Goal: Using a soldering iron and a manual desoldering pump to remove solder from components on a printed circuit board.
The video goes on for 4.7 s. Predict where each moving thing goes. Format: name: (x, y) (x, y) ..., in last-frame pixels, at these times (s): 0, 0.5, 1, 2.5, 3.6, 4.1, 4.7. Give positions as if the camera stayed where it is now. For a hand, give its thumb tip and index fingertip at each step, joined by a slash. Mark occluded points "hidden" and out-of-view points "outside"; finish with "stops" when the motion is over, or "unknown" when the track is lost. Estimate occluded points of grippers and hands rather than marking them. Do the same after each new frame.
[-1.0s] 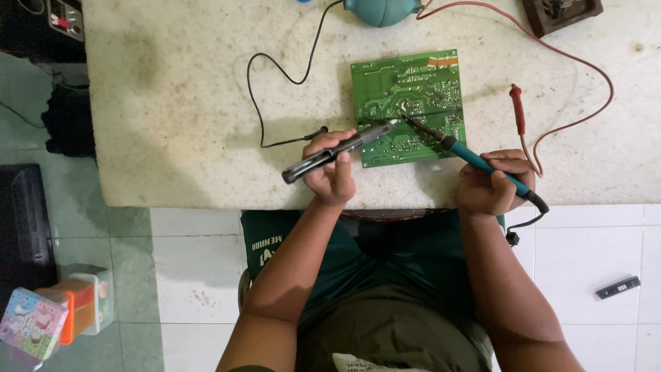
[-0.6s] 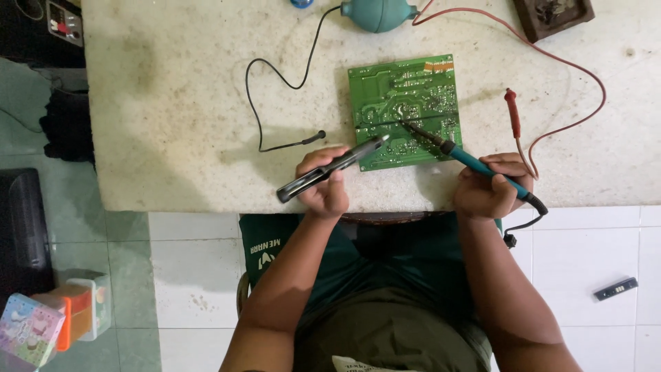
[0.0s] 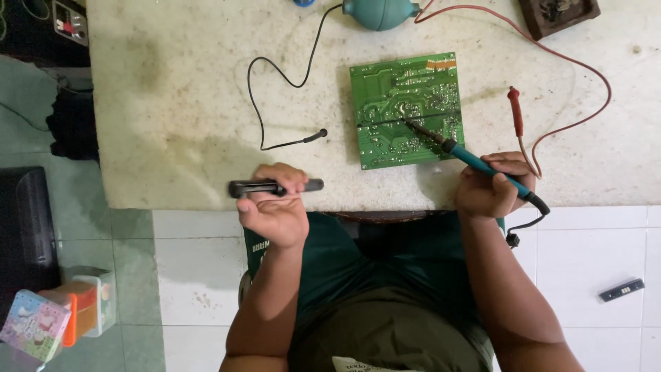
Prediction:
black desoldering pump: (277, 187) (295, 183) (292, 186) (358, 148) (350, 144) (345, 155) (216, 42)
teal-handled soldering iron: (474, 161) (474, 161) (476, 161) (455, 187) stops
left hand: (236, 201)/(284, 189) (282, 185)/(307, 193) (297, 186)/(308, 189) (371, 154)/(367, 139) (362, 147)/(361, 134) (358, 158)/(353, 143) (236, 40)/(223, 25)
right hand: (497, 176)/(494, 174) (495, 177)/(497, 176) (501, 179)/(500, 172) (447, 194)/(453, 193) (450, 194)/(453, 193) (451, 194)/(454, 192) (456, 194)/(458, 195)

